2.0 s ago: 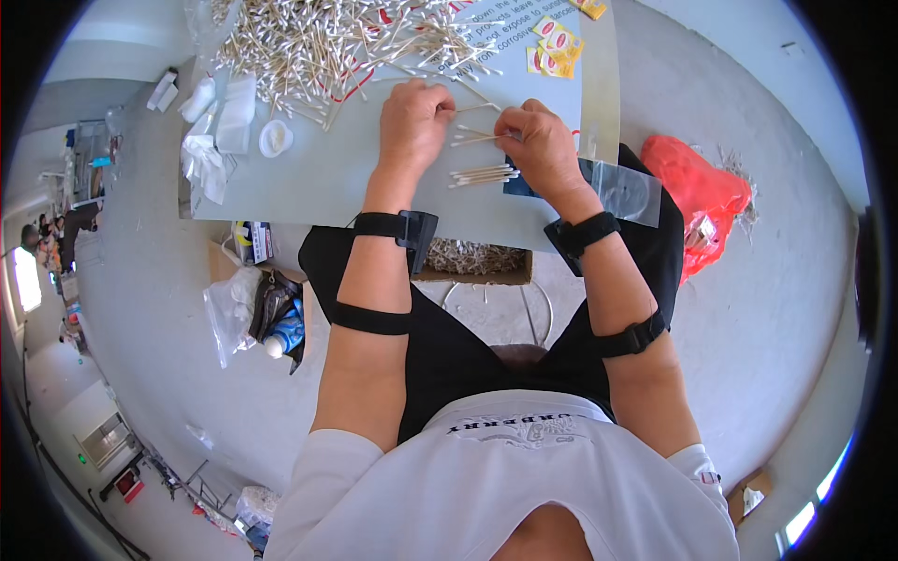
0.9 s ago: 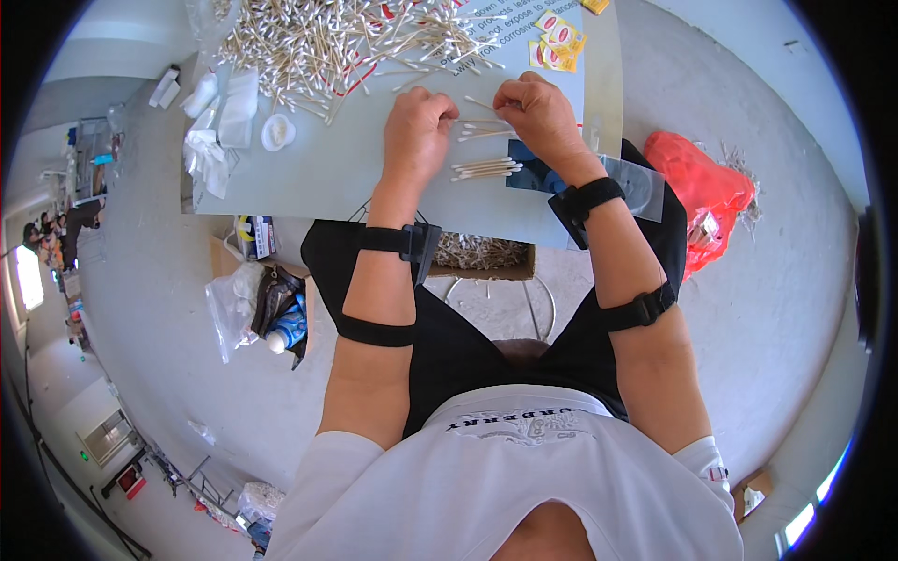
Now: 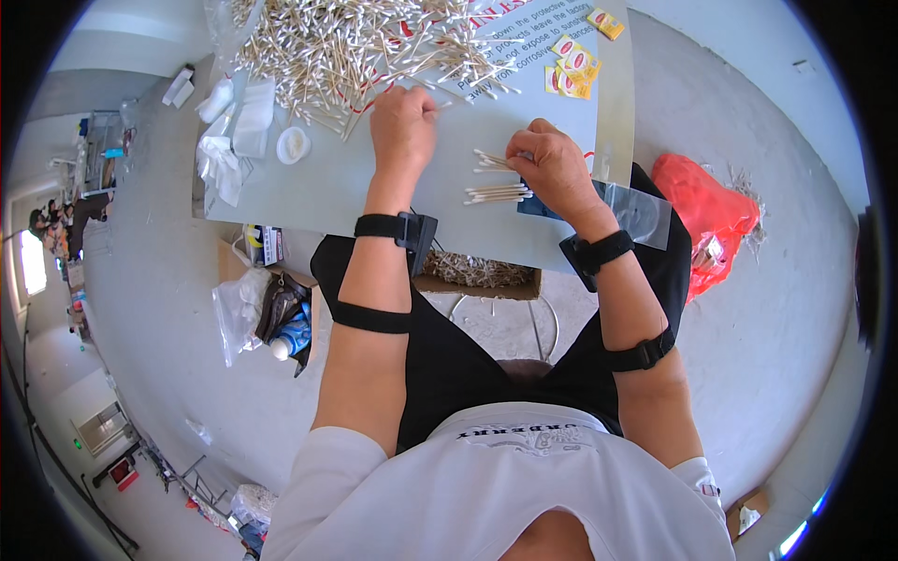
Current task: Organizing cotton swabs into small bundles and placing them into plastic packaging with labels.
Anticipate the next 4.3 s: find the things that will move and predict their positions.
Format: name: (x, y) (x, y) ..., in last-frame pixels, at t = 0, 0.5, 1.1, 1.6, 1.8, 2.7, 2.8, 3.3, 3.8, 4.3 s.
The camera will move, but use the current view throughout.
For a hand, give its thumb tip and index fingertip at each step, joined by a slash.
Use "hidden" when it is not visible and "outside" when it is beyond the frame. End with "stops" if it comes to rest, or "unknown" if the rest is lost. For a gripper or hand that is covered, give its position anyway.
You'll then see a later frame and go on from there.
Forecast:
bundle of cotton swabs: (497, 194) (497, 194) (510, 184) (526, 197) (521, 194) (519, 186) (522, 187) (522, 191) stops
left hand: (430, 117)/(429, 107) (447, 102)/(449, 96) (499, 166)/(496, 139) (533, 222)/(529, 155) (527, 201)/(510, 141) (522, 197)/(498, 138) (529, 218)/(507, 151) (532, 231)/(507, 163) (501, 172)/(485, 135) (511, 218)/(492, 171)
right hand: (517, 158)/(517, 160) (517, 164)/(516, 164) (554, 168)/(560, 144) (568, 174)/(566, 145) (572, 173)/(571, 143) (545, 179)/(551, 169) (542, 186)/(546, 184) (542, 191)/(544, 188) (548, 169)/(552, 145) (553, 169)/(552, 147)

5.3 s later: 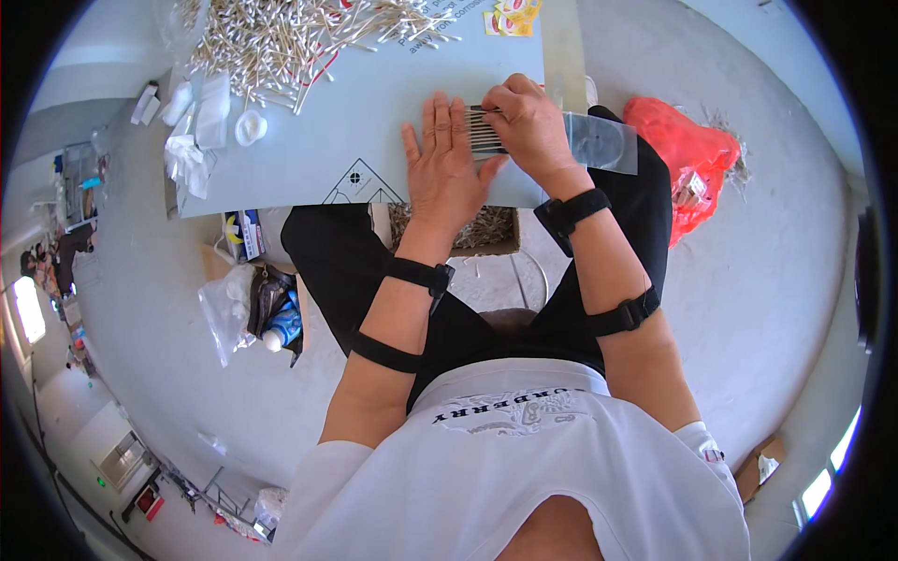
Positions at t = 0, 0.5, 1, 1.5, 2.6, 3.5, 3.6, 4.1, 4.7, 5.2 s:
bundle of cotton swabs: (478, 130) (484, 130) (489, 133) (496, 130) (502, 129) (505, 128) (505, 127) (507, 128) (526, 126) (546, 131)
left hand: (498, 159)/(454, 102) (502, 159)/(455, 100) (459, 112)/(420, 80) (495, 130)/(467, 85) (510, 149)/(496, 98) (523, 162)/(502, 99) (522, 162)/(501, 98) (522, 158)/(502, 98) (545, 153)/(517, 92) (566, 162)/(536, 97)
right hand: (490, 114)/(491, 108) (503, 86)/(502, 86) (521, 102)/(514, 81) (519, 110)/(515, 94) (521, 148)/(522, 121) (522, 150)/(531, 132) (523, 146)/(533, 131) (556, 133)/(571, 137) (565, 142)/(567, 139) (571, 142)/(578, 146)

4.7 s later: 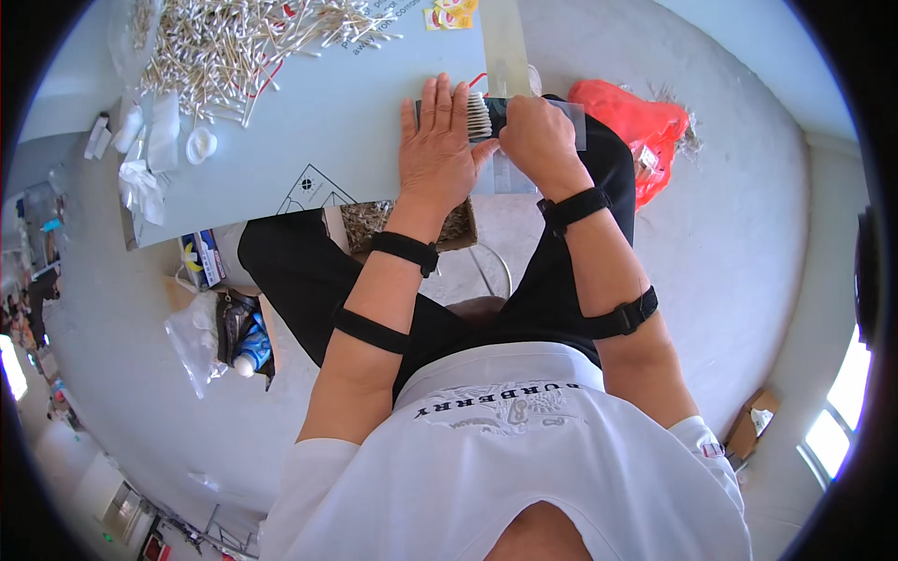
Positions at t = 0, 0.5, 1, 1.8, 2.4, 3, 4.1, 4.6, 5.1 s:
bundle of cotton swabs: (473, 115) (493, 118) (502, 119) (505, 117) (492, 115) (493, 117) (484, 120) (500, 122) (503, 120)
clear plastic bag: (553, 123) (533, 117) (526, 121) (530, 122) stops
left hand: (494, 139)/(462, 82) (516, 146)/(481, 86) (522, 149)/(498, 92) (527, 148)/(504, 86) (472, 144)/(474, 138) (486, 151)/(493, 135) (485, 140)/(437, 86) (507, 148)/(463, 86) unknown
right hand: (513, 127)/(515, 125) (518, 127)/(526, 130) (517, 126)/(522, 127) (521, 125)/(527, 128) (536, 136)/(541, 139) (530, 151)/(533, 156) (539, 101)/(526, 114) (532, 103)/(518, 115) (521, 122)/(520, 121)

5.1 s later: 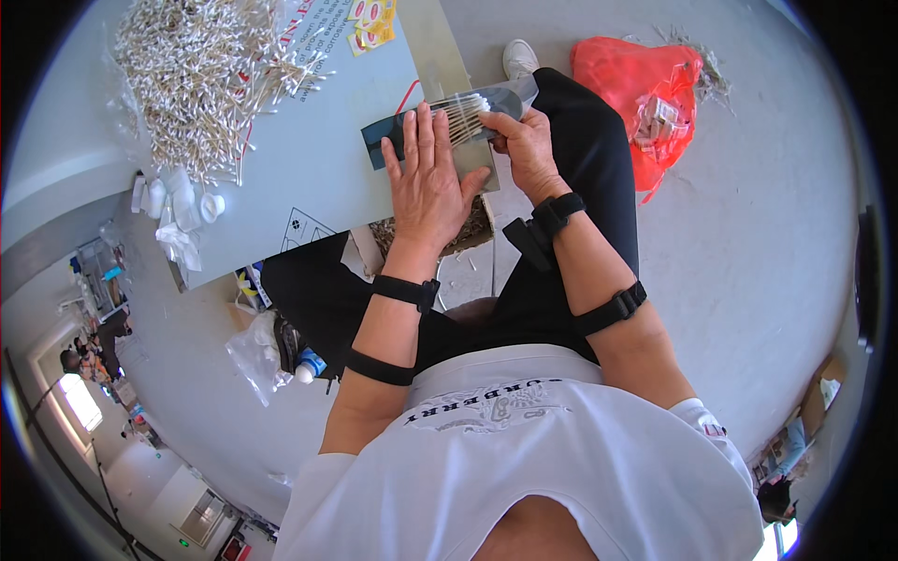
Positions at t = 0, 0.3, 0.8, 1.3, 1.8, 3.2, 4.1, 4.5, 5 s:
right hand: (483, 114)/(483, 113) (487, 102)/(487, 111) (480, 104)/(479, 109) (491, 106)/(491, 117) (484, 116)/(486, 115) (498, 93)/(496, 106) (496, 112)/(493, 117) (503, 85)/(493, 104) (490, 86)/(480, 104)

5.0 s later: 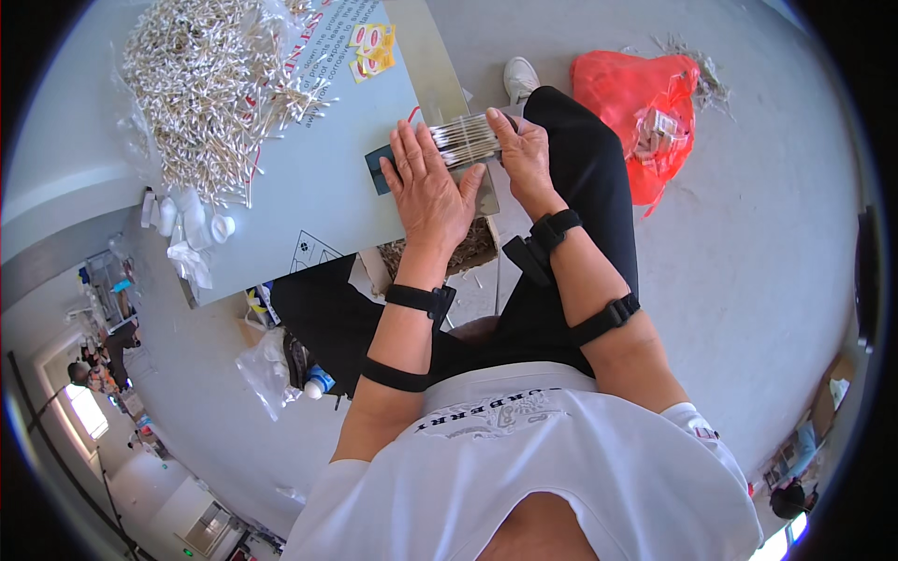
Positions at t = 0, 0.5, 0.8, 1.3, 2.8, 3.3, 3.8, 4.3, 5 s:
yellow label: hidden hidden hidden hidden (356, 42) (361, 51) (359, 84) (415, 133) (354, 112)
yellow label: hidden hidden hidden hidden hidden hidden (366, 75) (414, 114) (358, 100)
left hand: (478, 164)/(417, 124) (481, 172)/(432, 123) (466, 187)/(405, 147) (475, 185)/(421, 138) (363, 64)/(341, 57) (370, 55)/(353, 57) (350, 84)/(344, 84) (401, 121)/(399, 137) (334, 111)/(330, 115)
right hand: (489, 108)/(480, 127) (482, 115)/(481, 129) (485, 114)/(481, 132) (482, 117)/(481, 137) (502, 112)/(491, 146) (501, 113)/(490, 146) (497, 113)/(487, 140) (491, 113)/(481, 136) (489, 113)/(479, 132)

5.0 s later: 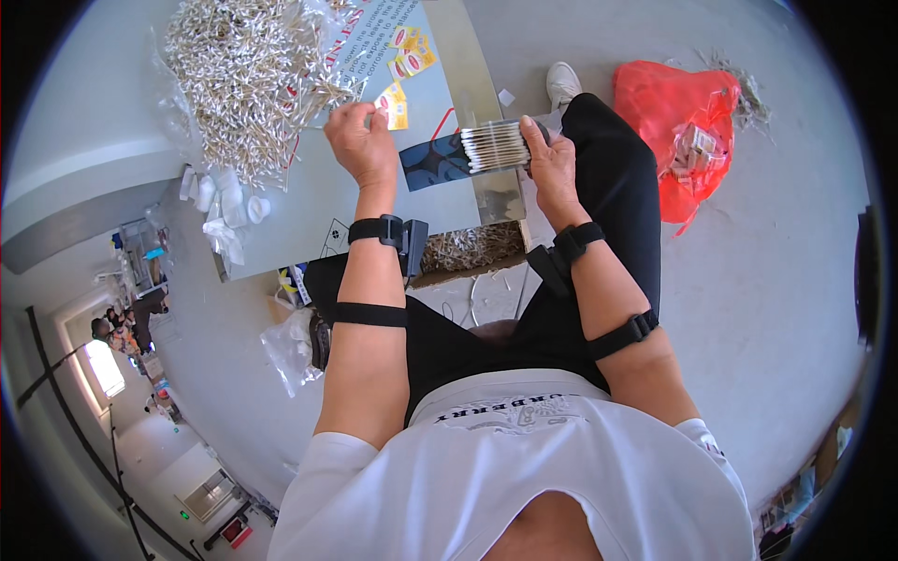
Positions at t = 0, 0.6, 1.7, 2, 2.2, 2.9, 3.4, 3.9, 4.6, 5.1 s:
bundle of cotton swabs: (494, 146) (494, 146) (503, 143) (504, 144) (507, 144) (495, 145) (476, 147) stops
yellow label: (391, 108) (405, 127) (487, 146) (493, 143) (497, 143) (495, 144) (504, 147) (504, 147) hidden hidden
yellow label: (393, 98) (405, 120) stops
left hand: (373, 105)/(368, 109) (397, 129)/(390, 129) (474, 147)/(468, 149) (490, 143)/(471, 137) (489, 145)/(467, 128) (515, 180)/(460, 129) (461, 129)/(412, 102) (373, 109)/(347, 112) (364, 143)/(358, 144) (370, 136)/(359, 131)
right hand: (524, 117)/(513, 136) (523, 116)/(512, 135) (521, 119)/(511, 136) (519, 119)/(509, 134) (521, 119)/(510, 133) (518, 119)/(519, 137) (583, 112)/(578, 117) (485, 132)/(484, 129) (385, 104)/(378, 102) (390, 113)/(383, 104)

